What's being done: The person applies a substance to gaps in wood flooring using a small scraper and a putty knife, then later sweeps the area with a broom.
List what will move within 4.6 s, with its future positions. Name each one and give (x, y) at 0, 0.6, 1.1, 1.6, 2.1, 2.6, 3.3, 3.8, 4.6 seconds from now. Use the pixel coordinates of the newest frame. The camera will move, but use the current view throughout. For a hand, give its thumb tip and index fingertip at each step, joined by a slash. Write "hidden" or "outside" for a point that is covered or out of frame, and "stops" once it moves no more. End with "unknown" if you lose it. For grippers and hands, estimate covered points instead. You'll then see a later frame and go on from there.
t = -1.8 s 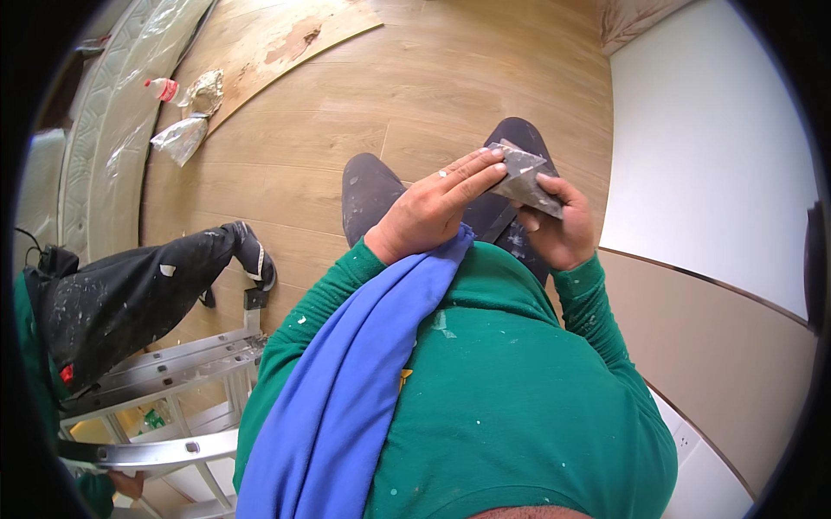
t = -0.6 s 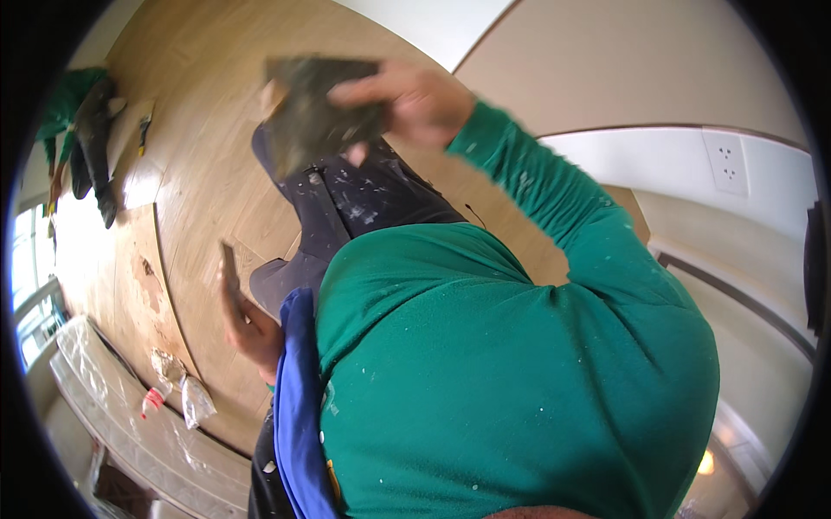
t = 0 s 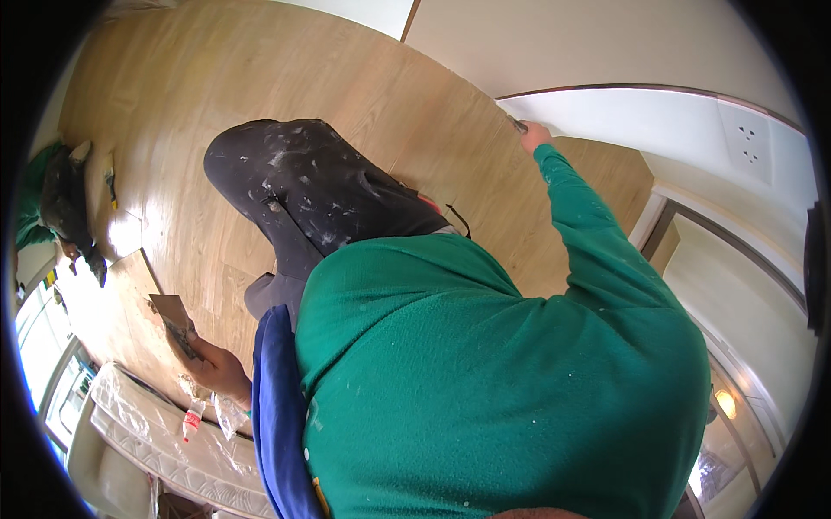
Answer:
putty-coated wide metal scraper: (174, 324) (175, 321) (170, 313) (165, 306) (165, 307) (161, 302) (159, 296) (159, 305) (237, 180)
dark gray metal scraper: (518, 126) (504, 117) (509, 118) (497, 145) (471, 163) (481, 150) (484, 141) (500, 116) (323, 115)
right hand: (520, 128)/(514, 121) (510, 124)/(508, 120) (513, 123)/(511, 119) (499, 152)/(495, 145) (480, 170)/(477, 154) (492, 152)/(484, 137) (489, 151)/(483, 142) (505, 125)/(501, 116) (336, 131)/(304, 103)

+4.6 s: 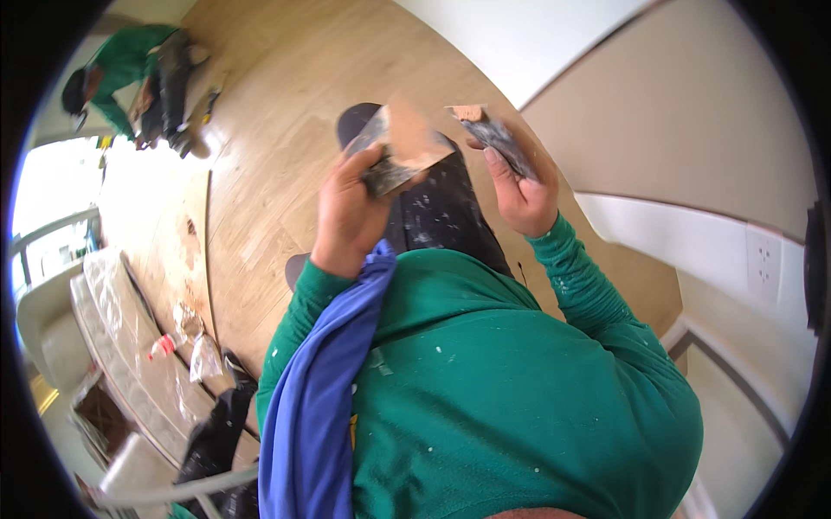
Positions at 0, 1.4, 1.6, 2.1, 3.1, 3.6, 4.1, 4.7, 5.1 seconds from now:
putty-coated wide metal scraper: (396, 147) (267, 190) (267, 195) (259, 203) (263, 211) (327, 203) (260, 285) (271, 279) (272, 280)
dark gray metal scraper: (493, 138) (542, 236) (514, 259) (522, 251) (508, 262) (368, 178) (278, 183) (197, 228) (203, 229)
left hand: (371, 146)/(391, 136) (268, 214)/(258, 192) (266, 221)/(256, 198) (261, 228)/(250, 208) (274, 232)/(256, 214) (309, 215)/(314, 192) (256, 292)/(258, 283) (263, 284)/(269, 280) (266, 283)/(272, 280)
right hand: (494, 153)/(487, 121) (546, 247)/(545, 236) (523, 267)/(521, 259) (527, 260)/(530, 247) (511, 265)/(511, 257) (398, 171)/(359, 156) (288, 185)/(273, 182) (200, 227)/(199, 227) (205, 225)/(203, 224)

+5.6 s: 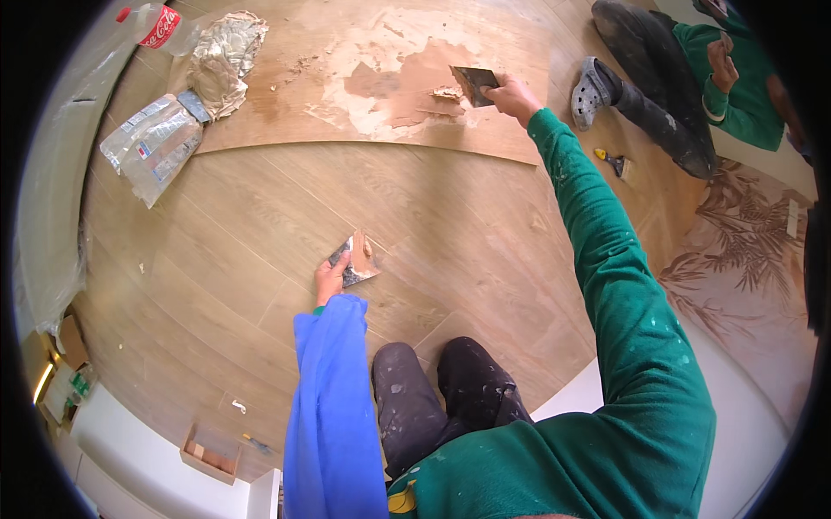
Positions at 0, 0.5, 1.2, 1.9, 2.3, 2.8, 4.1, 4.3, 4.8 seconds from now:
putty-coated wide metal scraper: (355, 258) (355, 259) (340, 252) (355, 241) (481, 437) outside outside outside outside
dark gray metal scraper: (475, 86) (469, 126) (379, 318) (458, 410) (474, 511) outside outside outside outside
left hand: (347, 250)/(350, 248) (348, 251)/(352, 251) (339, 247)/(344, 248) (366, 228)/(372, 224) (487, 437)/(489, 434) outside outside outside outside
right hand: (482, 90)/(481, 88) (482, 143)/(472, 123) (398, 329)/(385, 312) (450, 420)/(465, 400) (463, 509)/(483, 514) outside outside outside outside

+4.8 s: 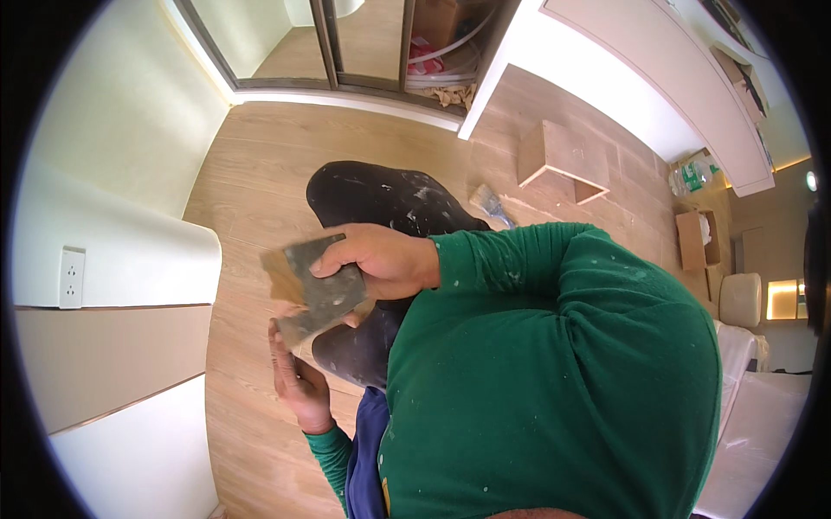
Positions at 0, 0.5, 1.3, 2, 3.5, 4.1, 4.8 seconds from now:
putty-coated wide metal scraper: (299, 330) (260, 368) (276, 332) (297, 351) (286, 476) (304, 473) (311, 484)
dark gray metal scraper: (316, 271) (311, 297) (269, 315) (292, 262) (245, 455) (256, 398) (266, 300)
left hand: (286, 357)/(266, 337) (261, 386)/(246, 364) (267, 350)/(261, 325) (314, 366)/(283, 349) (295, 486)/(286, 485) (311, 481)/(304, 484) (319, 495)/(313, 494)
right hand: (323, 274)/(296, 273) (349, 301)/(301, 301) (308, 305)/(256, 322) (305, 261)/(281, 265) (231, 429)/(244, 461) (247, 388)/(257, 406) (262, 289)/(264, 301)

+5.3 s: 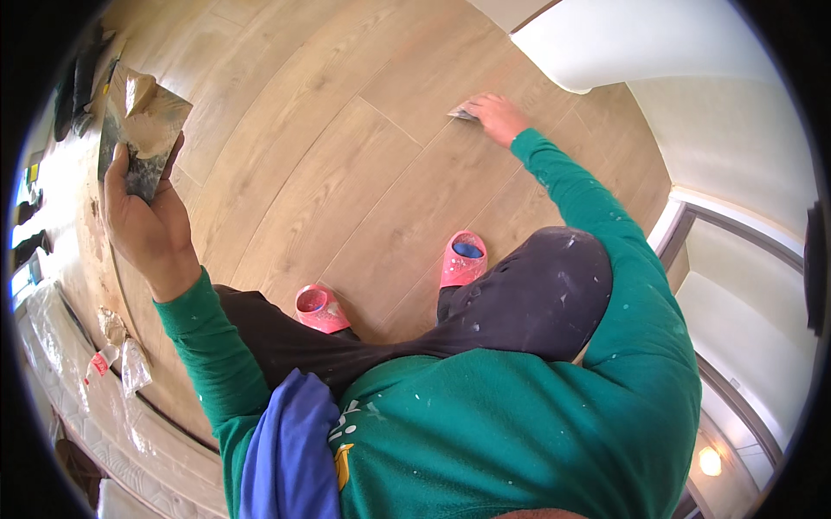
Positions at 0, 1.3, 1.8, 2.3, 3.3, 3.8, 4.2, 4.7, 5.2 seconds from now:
putty-coated wide metal scraper: (144, 128) (145, 144) (142, 147) (138, 152) (238, 75) (194, 94) (187, 115) (189, 115) (176, 116)
dark gray metal scraper: (465, 110) (453, 118) (428, 144) (494, 77) (327, 26) (436, 113) (438, 142) (435, 159) (468, 110)
left hand: (119, 151)/(128, 129) (117, 174)/(122, 161) (116, 178)/(120, 166) (111, 187)/(116, 172) (210, 88)/(220, 68) (183, 120)/(163, 96) (183, 157)/(165, 126) (186, 156)/(173, 124) (164, 145)/(162, 134)
right hand: (485, 119)/(471, 111) (470, 118)/(469, 114) (441, 147)/(442, 143) (501, 85)/(501, 84) (394, 14)/(308, 16) (451, 113)/(433, 109) (452, 147)/(441, 139) (451, 161)/(441, 151) (471, 121)/(470, 115)

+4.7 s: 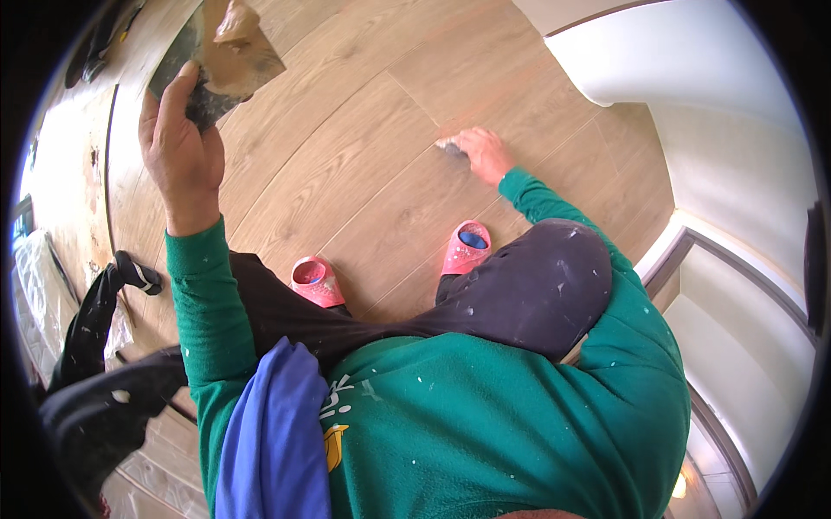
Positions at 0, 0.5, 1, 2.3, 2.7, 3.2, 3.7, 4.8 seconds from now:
putty-coated wide metal scraper: (218, 58) (205, 57) (212, 61) (426, 66) (405, 42) (354, 26) (286, 16) (185, 44)
dark gray metal scraper: (452, 145) (490, 102) (460, 119) (484, 71) (484, 22) (496, 5) (443, 42) (434, 61)
left hand: (207, 102)/(199, 65) (187, 86)/(186, 74) (180, 82)/(184, 69) (379, 111)/(423, 74) (375, 43)/(397, 27) (330, 25)/(344, 10) (263, 26)/(272, 13) (171, 72)/(169, 59)
right hand: (468, 149)/(459, 138) (492, 113)/(491, 108) (465, 129)/(465, 127) (497, 63)/(465, 53) (514, 56)/(499, 3) (553, 26)/outside (485, 38)/(432, 25) (446, 59)/(435, 52)

